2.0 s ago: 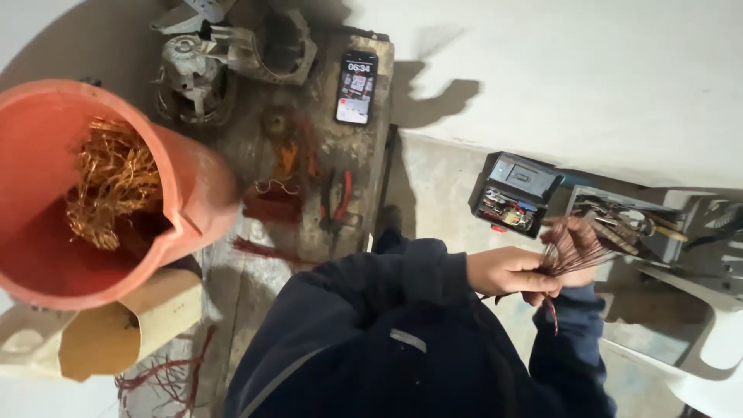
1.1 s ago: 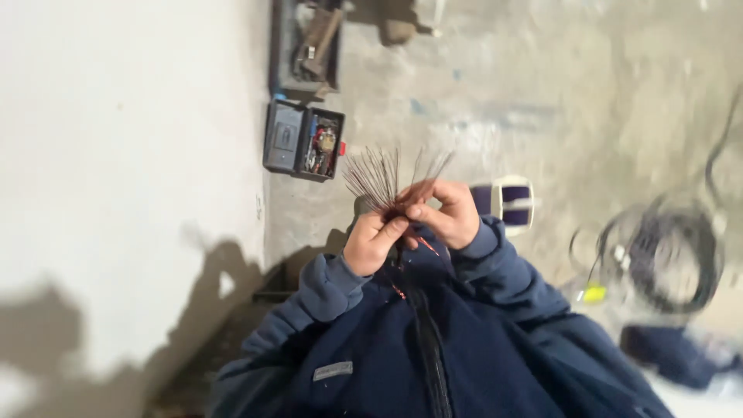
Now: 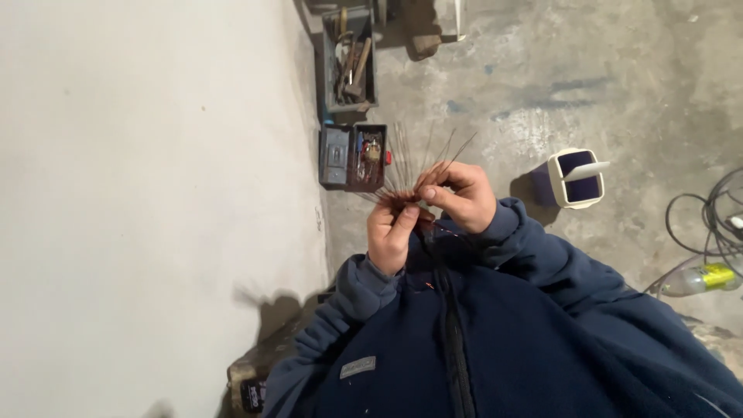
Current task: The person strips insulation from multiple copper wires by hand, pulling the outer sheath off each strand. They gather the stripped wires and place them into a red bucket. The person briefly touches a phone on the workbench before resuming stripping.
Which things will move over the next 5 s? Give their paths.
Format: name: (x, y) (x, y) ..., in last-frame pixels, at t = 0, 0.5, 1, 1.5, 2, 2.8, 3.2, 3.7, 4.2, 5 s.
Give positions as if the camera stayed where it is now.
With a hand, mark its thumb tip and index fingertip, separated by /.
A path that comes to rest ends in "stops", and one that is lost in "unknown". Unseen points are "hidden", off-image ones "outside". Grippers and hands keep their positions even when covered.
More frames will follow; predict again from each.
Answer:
bundle of copper wire strands: (404, 200) (416, 195) (389, 200) (409, 198) (423, 190) (409, 194) stops
left hand: (413, 207)/(419, 198) (423, 205)/(428, 195) (403, 208)/(409, 200) (422, 206)/(430, 198) (434, 198)/(440, 188) (423, 203)/(429, 194) (416, 202)/(424, 194) (413, 199)/(422, 192) (415, 200)/(422, 197) (418, 204)/(423, 198)
right hand: (426, 190)/(427, 192) (445, 182)/(443, 183) (446, 194)/(424, 164) (434, 175)/(433, 177) (459, 161)/(452, 164) (425, 177)/(424, 174) (417, 188)/(422, 190) (416, 189)/(419, 191) (418, 191)/(421, 190) (423, 178)/(415, 172)

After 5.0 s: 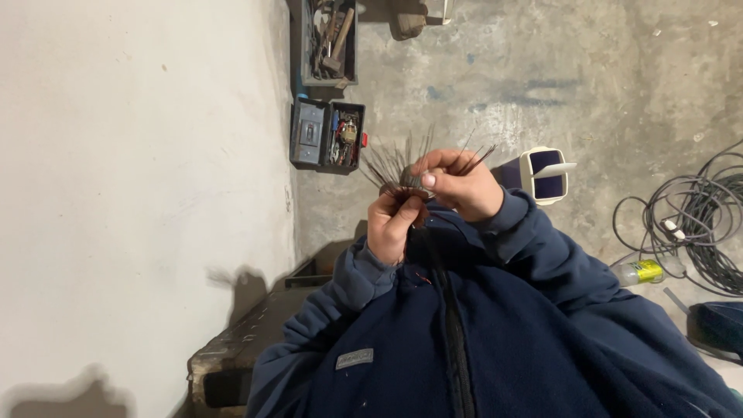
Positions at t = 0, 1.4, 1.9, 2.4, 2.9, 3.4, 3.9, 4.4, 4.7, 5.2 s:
bundle of copper wire strands: (404, 192) (395, 171) (412, 225) (412, 214) (400, 203) (397, 199) (393, 203) (379, 193) (378, 191) (369, 189)
left hand: (416, 201)/(421, 195) (408, 178)/(417, 175) (406, 209)/(418, 205) (397, 196)/(404, 188) (396, 203)/(405, 192) (401, 196)/(403, 190) (399, 196)/(399, 190) (381, 192)/(380, 184) (370, 191)/(369, 183) (369, 189)/(370, 185)
right hand: (427, 176)/(418, 168) (438, 163)/(421, 158) (432, 202)/(425, 200) (420, 208)/(427, 200) (429, 217)/(429, 218) (443, 210)/(445, 192) (446, 218)/(442, 208) (442, 223)/(448, 214) (451, 220)/(453, 204) (451, 217)/(451, 207)

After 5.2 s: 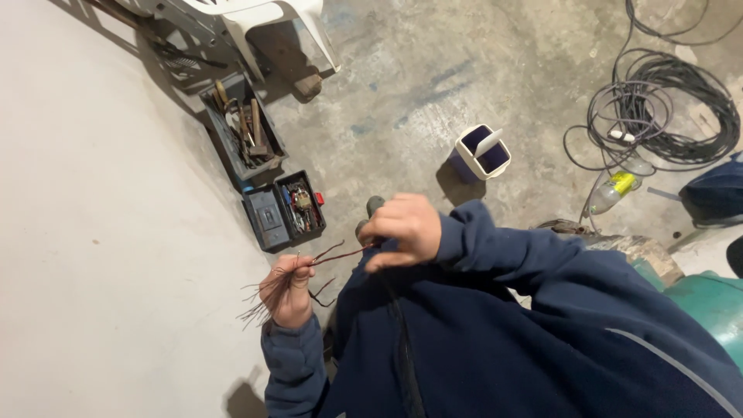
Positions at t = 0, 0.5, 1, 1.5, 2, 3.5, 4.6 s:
bundle of copper wire strands: (297, 269) (312, 270) (285, 259) (302, 256) (299, 269) (333, 250) (341, 255)
left hand: (305, 265)/(307, 260) (324, 263)/(329, 259) (298, 263)/(300, 248) (308, 253)/(314, 247) (292, 269)/(297, 261) (349, 252)/(352, 238) (353, 259)/(353, 250)
right hand: (369, 263)/(369, 251) (386, 274)/(376, 246) (342, 238)/(350, 244) (369, 222)/(396, 251) (367, 243)/(385, 258) (342, 241)/(341, 233) (362, 227)/(351, 216)

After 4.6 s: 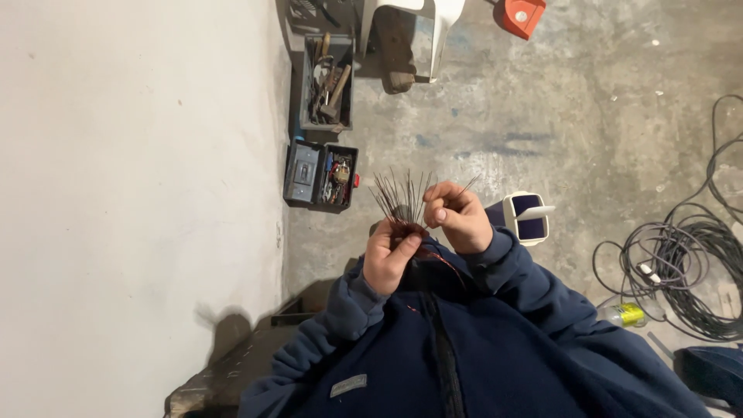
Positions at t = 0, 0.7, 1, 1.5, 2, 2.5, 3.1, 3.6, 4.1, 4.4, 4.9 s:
right hand: (439, 212)/(431, 199) (425, 219)/(425, 221) (424, 216)/(423, 219) (451, 224)/(447, 227) (421, 224)/(422, 223) (424, 221)/(424, 225) (422, 214)/(423, 219) (425, 213)/(425, 221) (429, 207)/(422, 216) stops

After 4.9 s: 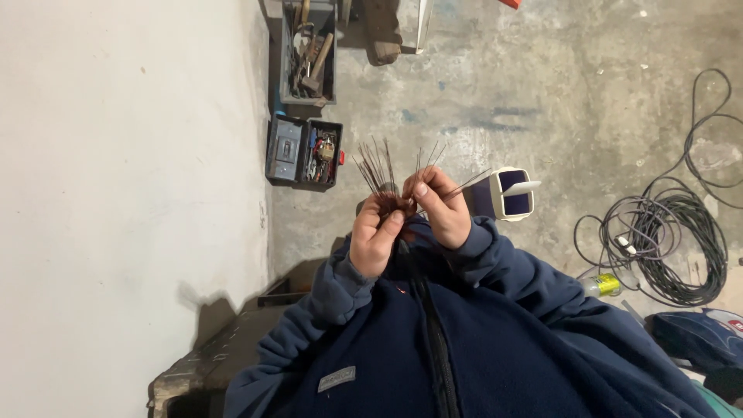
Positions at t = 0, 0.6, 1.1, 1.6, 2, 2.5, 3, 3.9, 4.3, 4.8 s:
bundle of copper wire strands: (396, 203) (392, 207) (387, 203) (391, 206) (385, 200) (363, 182) (385, 233) (379, 248) (368, 222) (368, 222)
left hand: (399, 213)/(404, 203) (402, 221)/(404, 210) (404, 217)/(403, 211) (403, 215)/(403, 206) (394, 208)/(399, 208) (371, 188)/(373, 180) (375, 210)/(365, 172) (380, 232)/(383, 214) (359, 221)/(354, 195) (369, 221)/(370, 197)
right hand: (418, 188)/(414, 191) (418, 198)/(416, 202) (442, 199)/(430, 197) (409, 198)/(408, 200) (422, 196)/(418, 204) (456, 169)/(445, 162) (400, 228)/(406, 227) (407, 235)/(401, 235) (412, 214)/(416, 204) (414, 216)/(420, 199)

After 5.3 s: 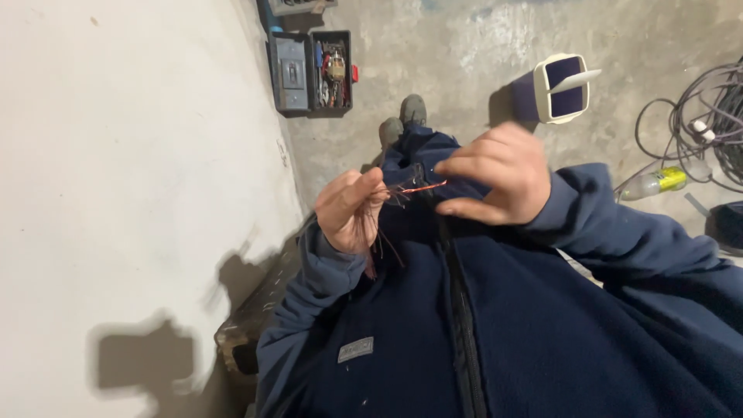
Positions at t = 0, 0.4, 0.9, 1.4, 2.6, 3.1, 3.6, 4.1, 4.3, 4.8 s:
bundle of copper wire strands: (381, 197) (386, 200) (395, 206) (368, 185) (358, 180) (389, 191) (403, 163) (409, 160) stops
left hand: (386, 185)/(375, 166) (389, 185)/(383, 169) (397, 191)/(396, 175) (372, 181)/(364, 155) (370, 177)/(362, 164) (410, 196)/(409, 187) (416, 171)/(429, 160) (420, 167)/(435, 159) (417, 165)/(430, 164) (422, 169)/(429, 159)
right hand: (440, 203)/(445, 166) (456, 191)/(454, 198) (482, 187)/(495, 222) (451, 194)/(458, 173) (456, 195)/(465, 172) (440, 113)/(448, 135) (468, 126)/(452, 122) (432, 157)/(439, 149) (440, 162)/(448, 155) (440, 151)/(438, 146)

